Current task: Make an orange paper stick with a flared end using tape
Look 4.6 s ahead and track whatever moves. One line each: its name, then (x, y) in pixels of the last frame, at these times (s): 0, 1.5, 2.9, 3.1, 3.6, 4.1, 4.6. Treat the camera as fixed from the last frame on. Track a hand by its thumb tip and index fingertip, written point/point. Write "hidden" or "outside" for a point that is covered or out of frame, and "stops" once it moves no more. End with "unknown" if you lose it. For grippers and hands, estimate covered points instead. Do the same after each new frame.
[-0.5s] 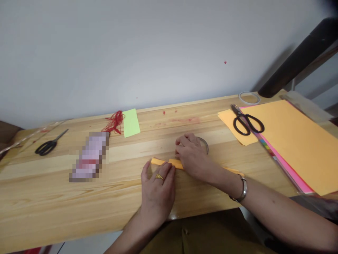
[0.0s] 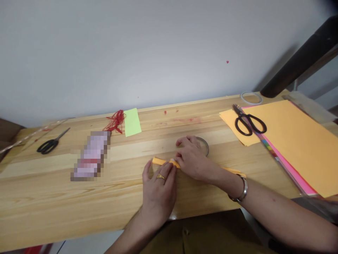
right hand: (176, 157)/(178, 163) (175, 157)/(178, 163) (175, 157)/(177, 161) (174, 159)/(177, 162) (176, 158)/(177, 160) (179, 160)/(178, 155) (204, 157)/(200, 160)

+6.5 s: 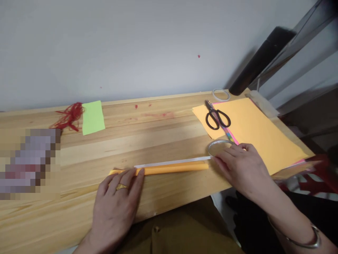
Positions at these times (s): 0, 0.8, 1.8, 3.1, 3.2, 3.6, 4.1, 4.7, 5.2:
thin roll of tape: (221, 150) (223, 153) (225, 155) (225, 155) (224, 155) (222, 155) (219, 157) stops
left hand: (131, 187)/(143, 171) (131, 189)/(142, 172) (131, 190)/(145, 171) (130, 190)/(146, 170) (130, 190)/(146, 171) (132, 187)/(144, 172) (135, 185)/(145, 172) (139, 188)/(148, 173) (134, 186)/(146, 172)
right hand: (216, 156)/(217, 159) (218, 161)/(222, 172) (217, 163)/(220, 173) (218, 163)/(219, 173) (220, 163)/(219, 173) (223, 165)/(218, 175) (220, 169)/(220, 161) (144, 189)/(133, 173) (155, 178)/(153, 168)

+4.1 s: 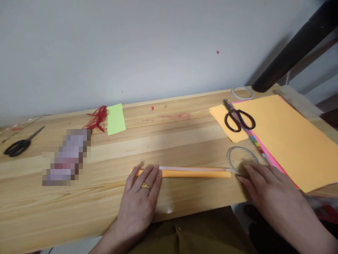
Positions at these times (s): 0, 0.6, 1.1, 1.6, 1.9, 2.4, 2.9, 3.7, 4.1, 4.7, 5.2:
rolled orange paper stick: (183, 174) (179, 174) (180, 174) (180, 174) (180, 174) (182, 173) (180, 172) (180, 171) (180, 170) (176, 171) (177, 171)
right hand: (245, 176)/(244, 166) (163, 189)/(153, 173) (172, 179)/(170, 168) (174, 177)/(170, 169) (174, 176)/(170, 167) (170, 176)/(168, 167) (168, 174)/(166, 169) (167, 171)/(167, 170) (164, 174)/(164, 169) (176, 172)/(174, 171) (207, 174)/(201, 171)

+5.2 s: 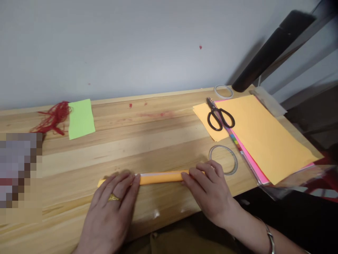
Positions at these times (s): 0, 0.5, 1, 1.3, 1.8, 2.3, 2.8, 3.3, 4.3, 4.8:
left hand: (129, 198)/(142, 178) (136, 194)/(144, 177) (153, 188)/(168, 175) (152, 187)/(169, 174) (153, 188)/(170, 175) (154, 188)/(170, 176) (154, 188)/(169, 176) (153, 188)/(169, 176) (156, 187)/(168, 176) (160, 183)/(171, 180)
right hand: (190, 178)/(183, 176) (201, 182)/(193, 177) (202, 181)/(194, 176) (212, 169)/(205, 166) (211, 167)/(209, 172) (210, 168)/(212, 173) (209, 167)/(212, 173) (212, 168)/(213, 170) (209, 185)/(203, 176) (222, 174)/(221, 173)

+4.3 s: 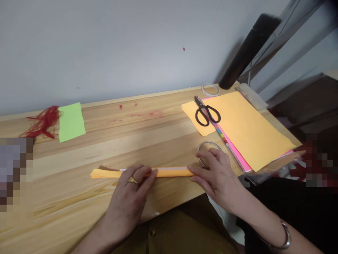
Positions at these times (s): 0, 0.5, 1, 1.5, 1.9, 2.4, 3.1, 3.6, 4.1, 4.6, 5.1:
rolled orange paper stick: (148, 172) (148, 172) (148, 172) (148, 178) (144, 181) (104, 164) (104, 166) (106, 165) (105, 166) (106, 171) (107, 175)
thin roll of tape: (210, 155) (212, 155) (217, 158) (222, 161) (222, 157) (167, 124) stops
large black-handled scissors: (205, 112) (205, 112) (205, 112) (205, 112) (205, 112) (205, 112) (206, 106) (195, 158) (176, 157) stops
left hand: (146, 182)/(158, 171) (149, 178)/(160, 175) (155, 171)/(155, 179) (157, 174)/(156, 183) (148, 183)/(155, 188) (118, 158)/(120, 164) (117, 160)/(117, 165) (117, 161)/(114, 166) (117, 162)/(112, 166) (118, 165)/(114, 170) (120, 170)/(115, 176)
right hand: (195, 176)/(190, 169) (208, 166)/(207, 165) (211, 167)/(210, 170) (210, 166)/(211, 170) (208, 161)/(208, 167) (171, 131)/(172, 134) (206, 111)/(210, 108) (186, 145)/(183, 167) (166, 140)/(170, 167) (167, 141)/(169, 166) (168, 145)/(169, 168)

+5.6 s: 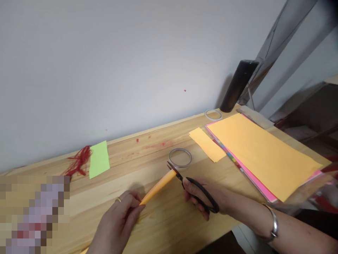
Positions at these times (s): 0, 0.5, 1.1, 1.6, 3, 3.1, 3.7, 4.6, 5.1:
rolled orange paper stick: (131, 212) (131, 212) (114, 218) (120, 198) (131, 178) (135, 178) (148, 185) (141, 193) (124, 192)
thin roll of tape: (180, 157) (180, 157) (180, 157) (180, 157) (208, 125) (210, 130) (213, 133) stops
large black-handled scissors: (192, 188) (192, 189) (194, 196) (193, 204) (192, 196) (192, 196) (192, 196) (192, 196) (196, 194)
left hand: (142, 206)/(138, 213) (141, 206)/(137, 214) (125, 209)/(118, 215) (133, 186)/(132, 192) (138, 174)/(142, 177) (143, 176)/(147, 178) (151, 187)/(158, 187) (130, 180)/(133, 178) (117, 179)/(117, 178)
right hand: (183, 178)/(187, 200) (181, 181)/(190, 201) (179, 197)/(196, 209) (194, 184)/(196, 188) (205, 130)/(207, 135) (205, 131)/(207, 134) (173, 184)/(176, 187) (164, 210)/(163, 220) (205, 200)/(200, 192)

